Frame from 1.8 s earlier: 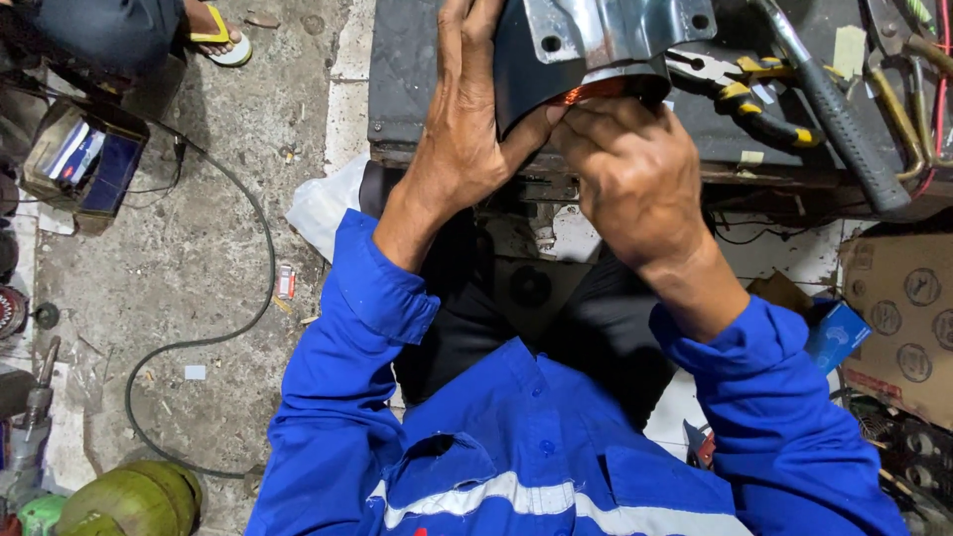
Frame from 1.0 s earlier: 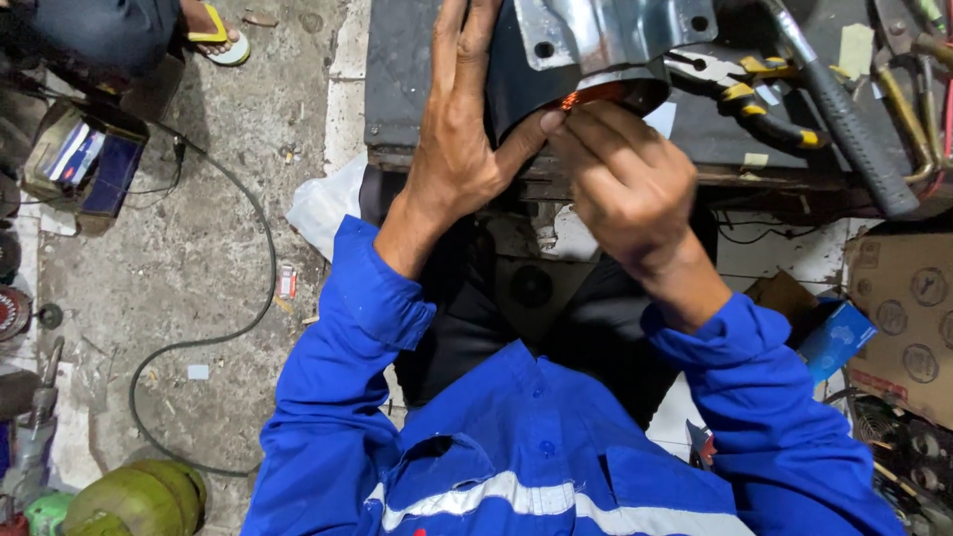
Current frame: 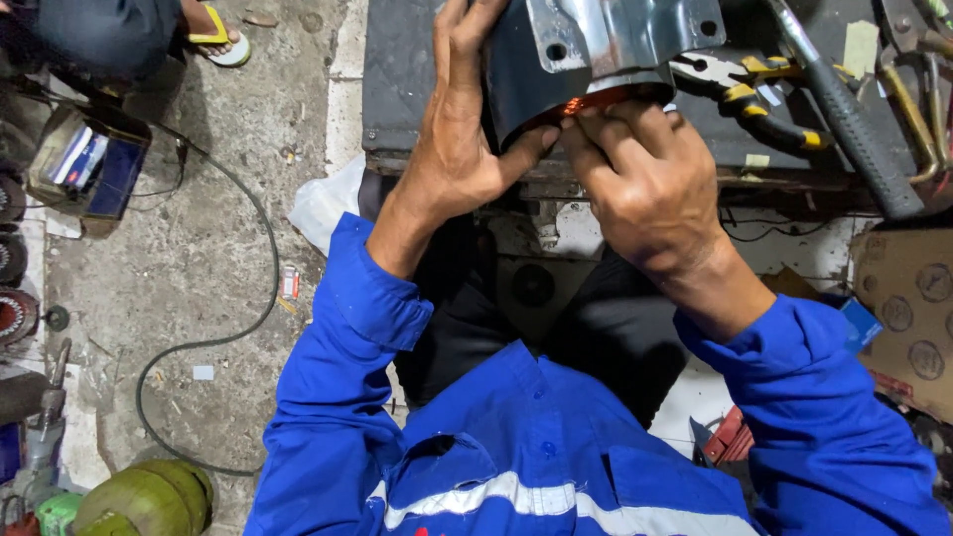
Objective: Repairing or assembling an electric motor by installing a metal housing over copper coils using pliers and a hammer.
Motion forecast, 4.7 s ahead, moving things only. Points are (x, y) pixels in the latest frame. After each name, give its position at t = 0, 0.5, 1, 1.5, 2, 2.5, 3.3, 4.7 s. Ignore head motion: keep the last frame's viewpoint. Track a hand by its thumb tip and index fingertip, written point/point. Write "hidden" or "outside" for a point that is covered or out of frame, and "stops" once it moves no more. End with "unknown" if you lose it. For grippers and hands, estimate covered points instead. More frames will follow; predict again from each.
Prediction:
hammer with black rubber grip: (840, 109) (840, 109) (840, 109) (840, 109) (852, 52) (631, 207) (632, 151) (627, 199)
right hand: (578, 141)/(570, 129) (593, 140)/(583, 143) (597, 141)/(568, 115) (743, 107)/(762, 96) (849, 98)/(884, 43) (659, 250)/(655, 188) (671, 202)/(650, 163) (663, 233)/(654, 184)

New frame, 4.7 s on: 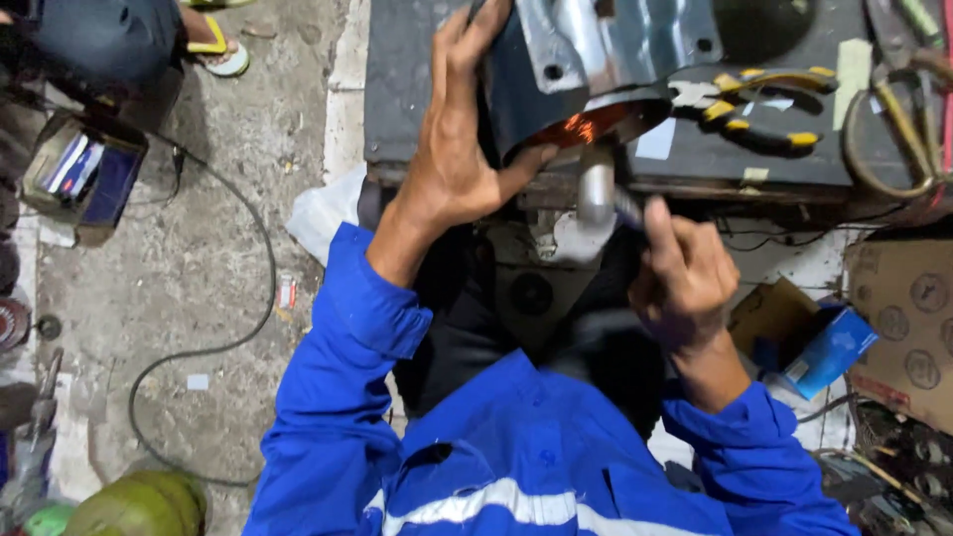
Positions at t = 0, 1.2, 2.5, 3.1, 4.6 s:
hammer with black rubber grip: (628, 208) (593, 192) (599, 200) (607, 231) (577, 190)
left hand: (561, 139)/(495, 5) (560, 145)/(475, 25) (566, 173)/(484, 28) (544, 140)/(479, 8) (551, 151)/(484, 13)
right hand: (663, 241)/(655, 193) (556, 234)/(573, 181) (610, 241)/(623, 201) (631, 258)/(645, 218) (592, 241)/(613, 198)

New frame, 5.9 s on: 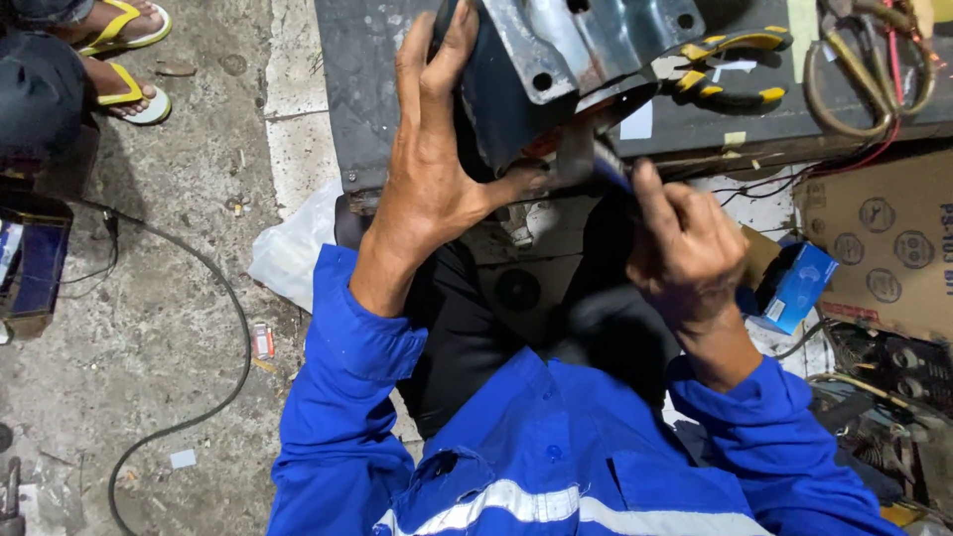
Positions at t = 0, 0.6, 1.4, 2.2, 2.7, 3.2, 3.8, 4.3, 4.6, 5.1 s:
hammer with black rubber grip: (615, 170) (621, 173) (783, 51) (800, 99) stops
left hand: (557, 178)/(458, 23) (556, 179)/(458, 25) (560, 164)/(463, 25) (527, 135)/(453, 15) (529, 135)/(462, 12) (526, 137)/(460, 15) (540, 126)/(457, 17) (529, 128)/(459, 22) stops
right hand: (654, 220)/(642, 173) (634, 208)/(636, 164) (778, 89)/(807, 34) (555, 152)/(552, 141) (571, 149)/(546, 132) (571, 147)/(545, 135) (569, 142)/(542, 137) (551, 148)/(548, 140) (547, 150)/(548, 137) (548, 142)/(561, 133)

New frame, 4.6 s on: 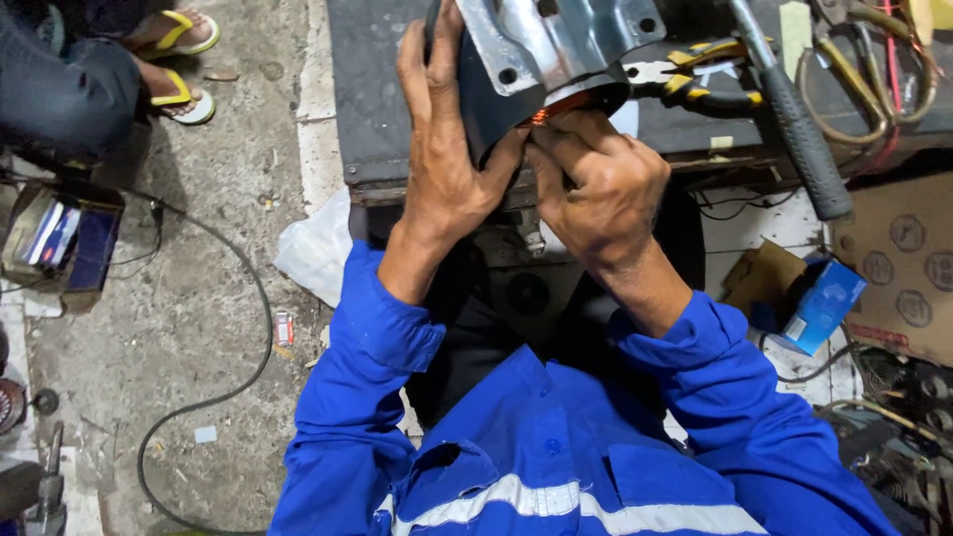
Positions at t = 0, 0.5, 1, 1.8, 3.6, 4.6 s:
metal motor housing with copper coils: (551, 63) (548, 65) (551, 65) (560, 69) (563, 57) (484, 56)
yellow and black pliers: (691, 76) (691, 76) (691, 76) (691, 76) (695, 62) (681, 31)
left hand: (518, 122)/(448, 23) (514, 125)/(441, 21) (536, 133)/(447, 19) (450, 10)/(467, 26) (523, 86)/(514, 3) (427, 144)/(443, 63)
right hand: (531, 144)/(532, 132) (531, 137)/(543, 128) (552, 151)/(559, 139) (537, 161)/(518, 142) (679, 100)/(689, 79) (702, 71)/(676, 24)

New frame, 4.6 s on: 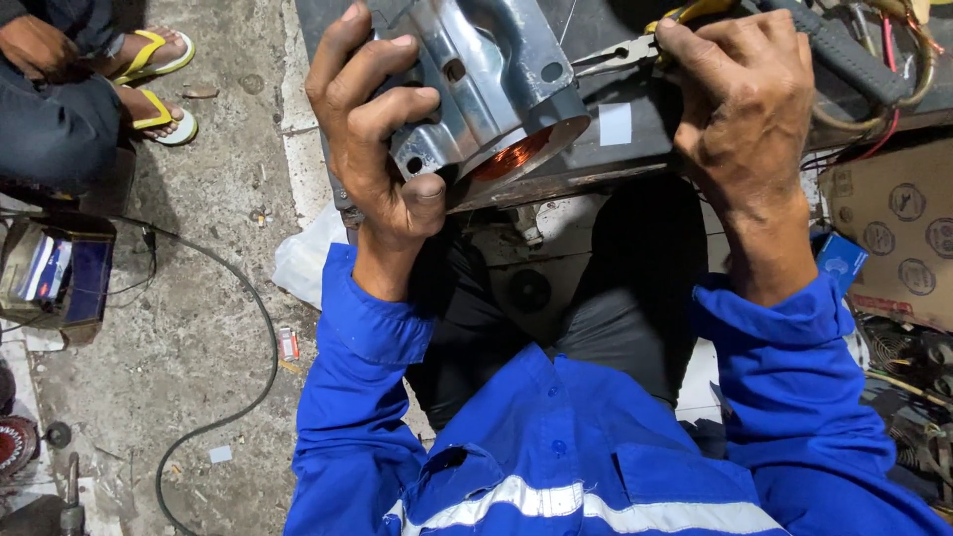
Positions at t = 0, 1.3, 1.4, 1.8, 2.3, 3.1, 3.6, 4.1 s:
metal motor housing with copper coils: (469, 89) (477, 82) (477, 83) (506, 49) (519, 72) (537, 77) (597, 88) (628, 97)
yellow and black pliers: (670, 36) (644, 67) stops
left hand: (417, 189)/(426, 96) (418, 177)/(311, 30) (431, 178)/(309, 43) (537, 252)/(402, 114) (495, 263)/(451, 196) (426, 122)/(434, 59) (514, 166)/(488, 93) (532, 166)/(519, 105)
right hand: (693, 70)/(664, 24) (519, 240)/(581, 121) (516, 240)/(584, 111) (592, 179)/outside (623, 44)/outside (677, 6)/outside unknown

